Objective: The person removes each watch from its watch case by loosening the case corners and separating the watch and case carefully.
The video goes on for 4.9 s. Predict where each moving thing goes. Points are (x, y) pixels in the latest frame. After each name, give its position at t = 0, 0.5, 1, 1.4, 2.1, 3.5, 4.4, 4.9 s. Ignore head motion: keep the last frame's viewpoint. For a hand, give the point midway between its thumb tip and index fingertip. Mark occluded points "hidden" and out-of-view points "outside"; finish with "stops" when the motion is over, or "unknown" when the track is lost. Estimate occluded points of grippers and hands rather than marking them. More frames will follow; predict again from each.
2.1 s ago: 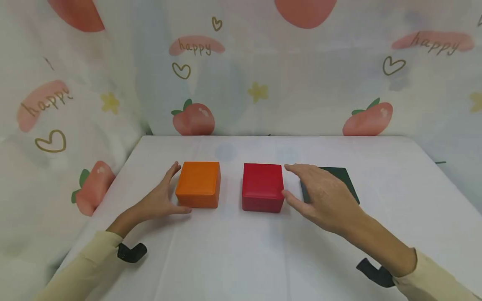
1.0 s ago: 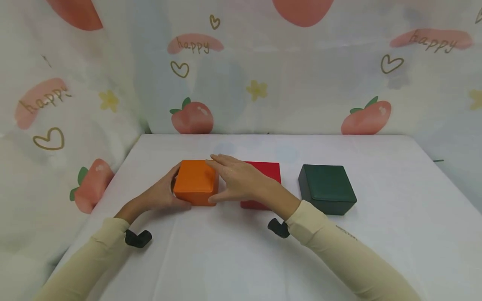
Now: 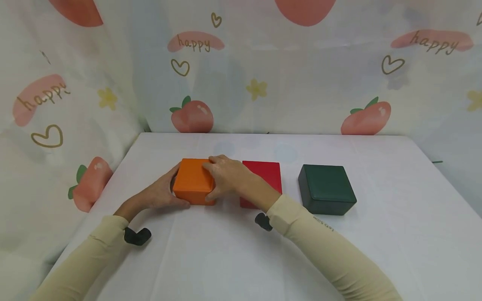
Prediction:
orange watch box: (196, 181) (195, 181) (195, 181) (195, 181) (196, 180) (198, 175) (198, 170) (199, 169)
right hand: (213, 181) (213, 180) (213, 176) (213, 173) (213, 167) (219, 157) (218, 137) (220, 136)

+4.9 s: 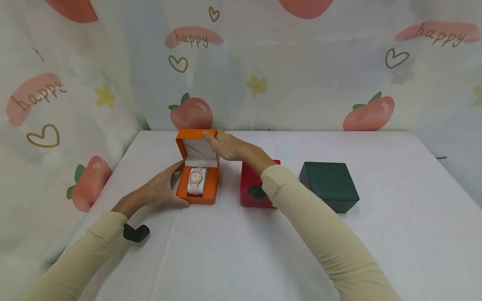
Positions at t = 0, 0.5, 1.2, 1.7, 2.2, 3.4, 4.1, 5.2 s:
left hand: (196, 181) (197, 181) (191, 173) (200, 179) stops
right hand: (219, 134) (220, 136) (209, 167) (211, 182) stops

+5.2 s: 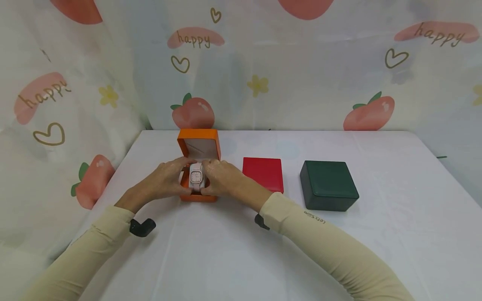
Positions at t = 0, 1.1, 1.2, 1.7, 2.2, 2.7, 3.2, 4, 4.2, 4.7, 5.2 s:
pink wristwatch: (196, 177) (193, 171) (192, 171) (191, 172) (190, 176) (189, 183) (189, 187) (189, 187) (189, 188) (191, 190) (192, 193)
white watch cushion: (197, 178) (196, 172) (195, 172) (194, 175) (192, 180) (191, 188) (189, 192) (189, 194) (189, 194) stops
left hand: (204, 177) (202, 171) (201, 172) (199, 174) (200, 179) (198, 188) (197, 191) (195, 194) (196, 194) (197, 196) (198, 198)
right hand: (211, 179) (208, 173) (208, 174) (203, 175) (196, 181) (196, 190) (195, 193) (196, 194) (195, 195) (198, 196) (200, 200)

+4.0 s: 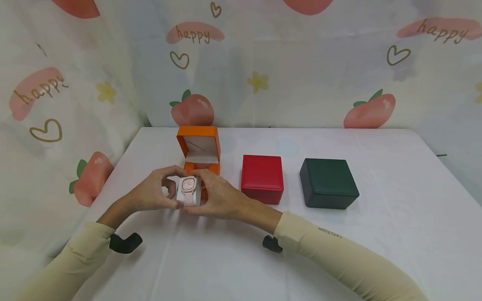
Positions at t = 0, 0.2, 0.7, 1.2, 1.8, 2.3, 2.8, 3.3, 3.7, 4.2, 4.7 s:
pink wristwatch: (188, 185) (189, 186) (190, 188) (191, 191) (192, 194) (193, 195) (192, 195) (193, 196) (193, 192) (191, 188) (193, 192)
right hand: (196, 192) (195, 193) (197, 194) (200, 197) (200, 200) (199, 200) (200, 200) (200, 201) (202, 201) (200, 203) (204, 192)

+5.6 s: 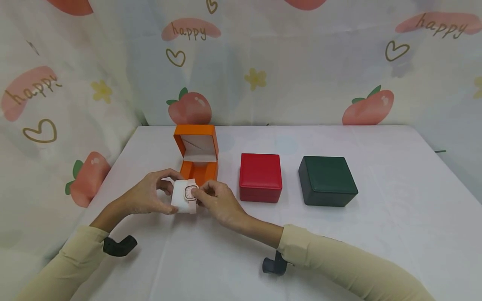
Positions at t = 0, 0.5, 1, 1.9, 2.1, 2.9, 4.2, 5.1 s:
pink wristwatch: (191, 193) (191, 194) (188, 201) (183, 218) (183, 222) (185, 232) stops
white watch cushion: (183, 196) (179, 193) (173, 182) (173, 179) (174, 179) (175, 181) (180, 178) (189, 172)
left hand: (190, 196) (186, 193) (179, 184) (178, 180) (180, 181) (183, 182) (188, 178) (192, 173)
right hand: (203, 193) (202, 192) (200, 202) (194, 222) (195, 223) (200, 227) (193, 226) (201, 196)

